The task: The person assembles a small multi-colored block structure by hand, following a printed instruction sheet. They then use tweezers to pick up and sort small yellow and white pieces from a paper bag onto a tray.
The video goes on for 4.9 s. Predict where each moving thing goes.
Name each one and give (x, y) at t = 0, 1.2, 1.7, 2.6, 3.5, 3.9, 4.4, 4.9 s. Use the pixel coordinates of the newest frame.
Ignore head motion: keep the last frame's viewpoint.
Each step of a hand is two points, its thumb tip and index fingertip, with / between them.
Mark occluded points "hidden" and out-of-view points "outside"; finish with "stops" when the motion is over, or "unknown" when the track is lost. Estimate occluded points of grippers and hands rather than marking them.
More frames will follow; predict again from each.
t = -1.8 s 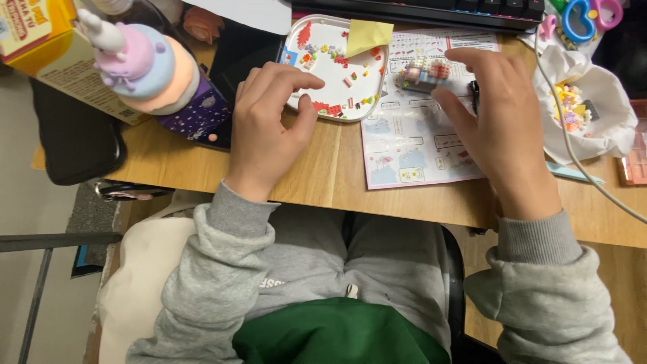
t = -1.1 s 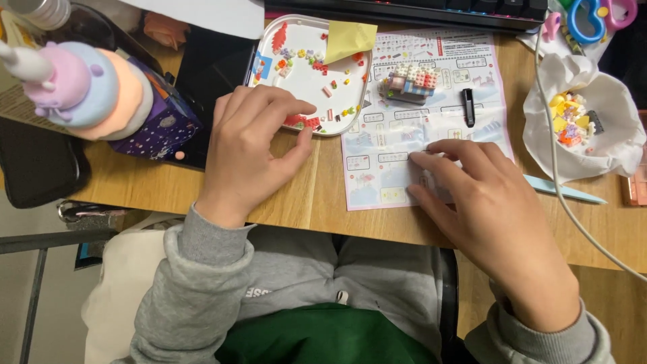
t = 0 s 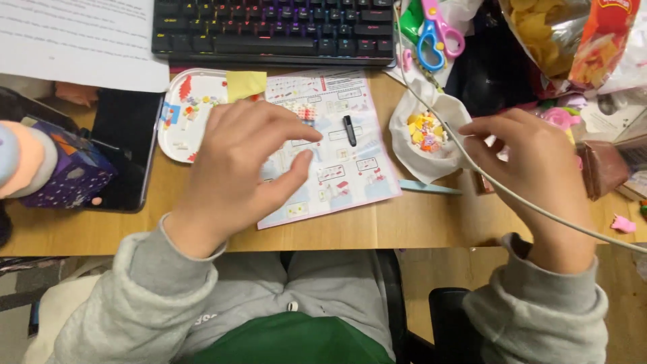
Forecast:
white paper-lined bowl of bricks: (431, 134) (379, 262) (251, 196) (245, 171) (245, 171) (248, 174) (249, 176) (246, 180)
light blue tweezers: (430, 187) (430, 187) (430, 187) (336, 122) (280, 178) (285, 178) (290, 157) (292, 156)
left hand: (309, 153)/(316, 142) (321, 273)/(320, 214) (218, 215)/(221, 166) (204, 179)/(218, 136) (204, 173)/(220, 135) (204, 173)/(222, 138) (205, 175)/(225, 141) (204, 174)/(228, 150)
right hand: (475, 142)/(466, 135) (406, 308)/(398, 304) (413, 231)/(420, 200) (304, 145)/(310, 111) (262, 182)/(261, 167) (266, 181)/(266, 173) (271, 158)/(273, 149) (274, 157)/(274, 147)

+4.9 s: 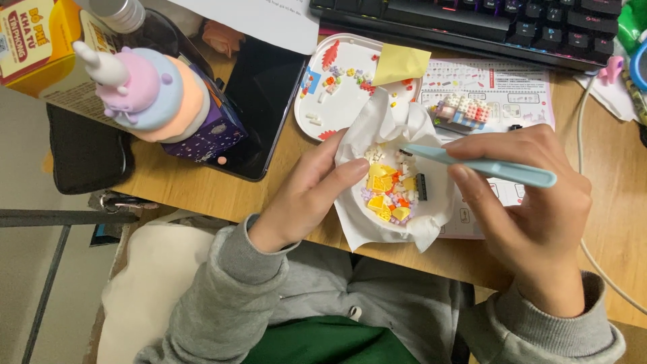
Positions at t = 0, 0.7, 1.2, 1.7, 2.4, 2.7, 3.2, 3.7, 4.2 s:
white paper-lined bowl of bricks: (393, 177) (394, 178) (397, 176) (398, 175) (385, 166) (386, 165) (387, 165) (383, 174) (384, 176)
light blue tweezers: (479, 165) (481, 157) (487, 157) (484, 154) (558, 161) (536, 176) (513, 172) (438, 153) (437, 150)
left hand: (364, 163)/(383, 137) (364, 162)/(384, 142) (365, 163)/(383, 128) (369, 167)/(383, 128) (356, 159)/(365, 118) (355, 158)/(365, 117) (356, 157)/(369, 123) (358, 159)/(373, 122) (359, 160)/(375, 124)
right hand: (455, 162)/(458, 150) (460, 155)/(464, 147) (464, 156)/(472, 147) (459, 154)/(468, 146) (543, 151)/(549, 147) (528, 172)/(533, 171) (501, 168)/(512, 160) (416, 150)/(424, 140) (415, 149)/(424, 143)

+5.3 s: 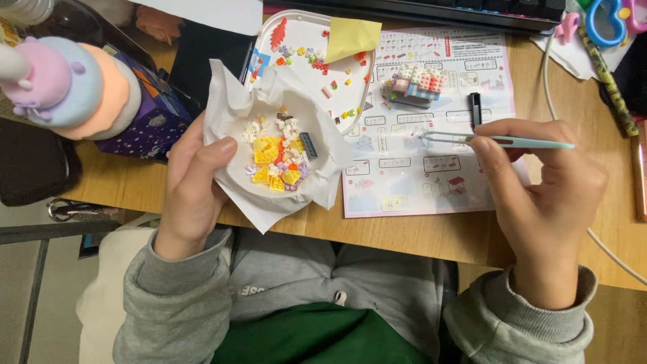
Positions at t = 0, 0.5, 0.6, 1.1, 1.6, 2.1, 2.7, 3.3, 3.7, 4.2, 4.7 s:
white paper-lined bowl of bricks: (277, 149) (278, 149) (278, 149) (319, 169) (323, 187) (282, 208) (271, 212) stops
light blue tweezers: (499, 141) (503, 143) (505, 143) (509, 166) (428, 198) (443, 131) (412, 52) (385, 67) (400, 71) (393, 70) (390, 69)
left hand: (230, 142)/(243, 101) (234, 142)/(245, 99) (235, 142)/(247, 101) (278, 165)/(288, 114) (283, 190)/(298, 128) (236, 211)/(252, 157) (223, 217)/(244, 165) stops
right hand: (483, 133)/(485, 136) (490, 135)/(488, 138) (491, 135)/(491, 137) (493, 158)/(498, 154) (404, 188)/(413, 185) (425, 124)/(430, 118) (395, 39)/(396, 50) (369, 59)/(369, 67) (382, 63)/(386, 65) (375, 62)/(378, 63) (370, 61)/(374, 63)

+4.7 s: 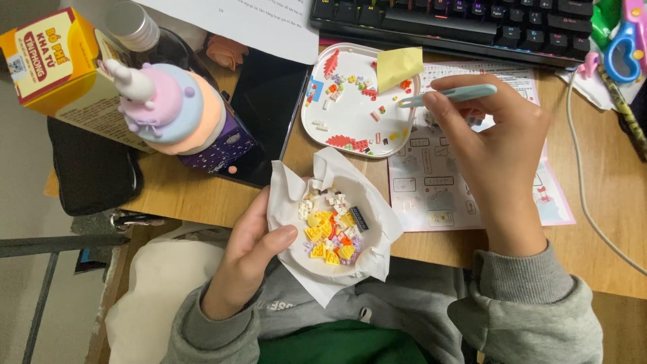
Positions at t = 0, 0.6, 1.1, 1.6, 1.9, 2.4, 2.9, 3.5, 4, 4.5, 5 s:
light blue tweezers: (448, 97) (453, 94) (451, 95) (449, 94) (447, 94) (450, 92) (451, 96) (459, 91) (458, 90) (492, 96) (474, 99)
right hand: (430, 90)/(433, 92) (436, 85)/(439, 92) (434, 88)/(437, 90) (437, 87)/(435, 93) (436, 87)/(435, 93) (439, 85)/(436, 91) (436, 87)/(437, 95) (448, 84)/(445, 91) (445, 82)/(444, 90) (479, 87)/(480, 91) (459, 94)/(457, 100)

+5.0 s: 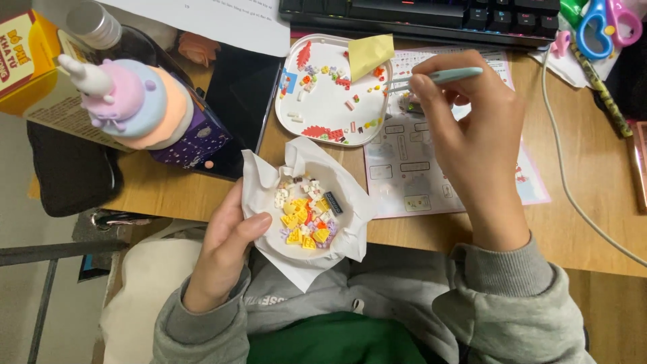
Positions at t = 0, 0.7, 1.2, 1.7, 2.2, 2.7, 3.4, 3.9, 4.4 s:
light blue tweezers: (434, 78) (421, 73) (495, 104) (514, 147) (521, 157) (479, 193) (417, 53) (406, 52) (402, 52)
tiny yellow brick: (377, 88) (377, 87) (420, 105) (439, 138) (444, 140) (444, 140) hidden hidden hidden
left hand: (267, 217)/(275, 171) (266, 218)/(277, 172) (266, 217)/(274, 171) (266, 217)/(269, 170) (266, 217)/(268, 168) (263, 216)/(262, 165) (270, 219)/(276, 171) stops
right hand: (419, 74)/(418, 81) (408, 69)/(406, 76) (481, 94)/(479, 99) (504, 141)/(505, 140) (509, 150)/(506, 151) (472, 192)/(470, 188) (406, 50)/(405, 57) (400, 49)/(397, 52) (398, 46)/(397, 51)

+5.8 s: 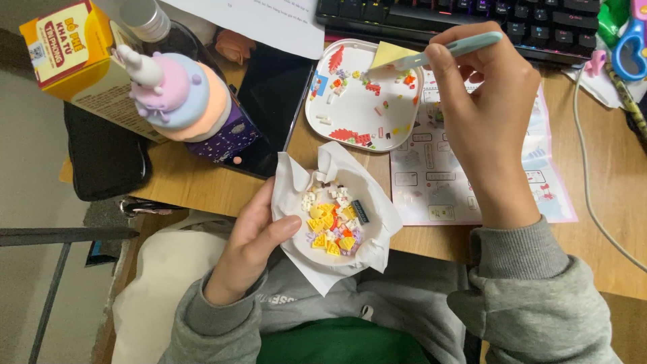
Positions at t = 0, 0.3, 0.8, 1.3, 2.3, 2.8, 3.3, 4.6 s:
white paper-lined bowl of bricks: (335, 215) (333, 219) (306, 236) (301, 215) (303, 196) (292, 205) (311, 194) (361, 178)
light blue tweezers: (437, 54) (443, 52) (459, 57) (490, 52) (488, 49) (427, 91) (446, 99) (441, 183)
left hand: (298, 221)/(306, 172) (298, 226)/(307, 173) (264, 248)/(279, 189) (268, 240)/(275, 172) (275, 216)/(263, 165) (269, 223)/(259, 174) (284, 216)/(283, 166) (332, 194)/(334, 138)
right hand: (435, 42)/(436, 50) (438, 38)/(439, 48) (456, 40)/(458, 50) (476, 40)/(478, 49) (476, 40)/(475, 50) (415, 90)/(413, 98) (431, 97)/(433, 97) (419, 179)/(422, 177)

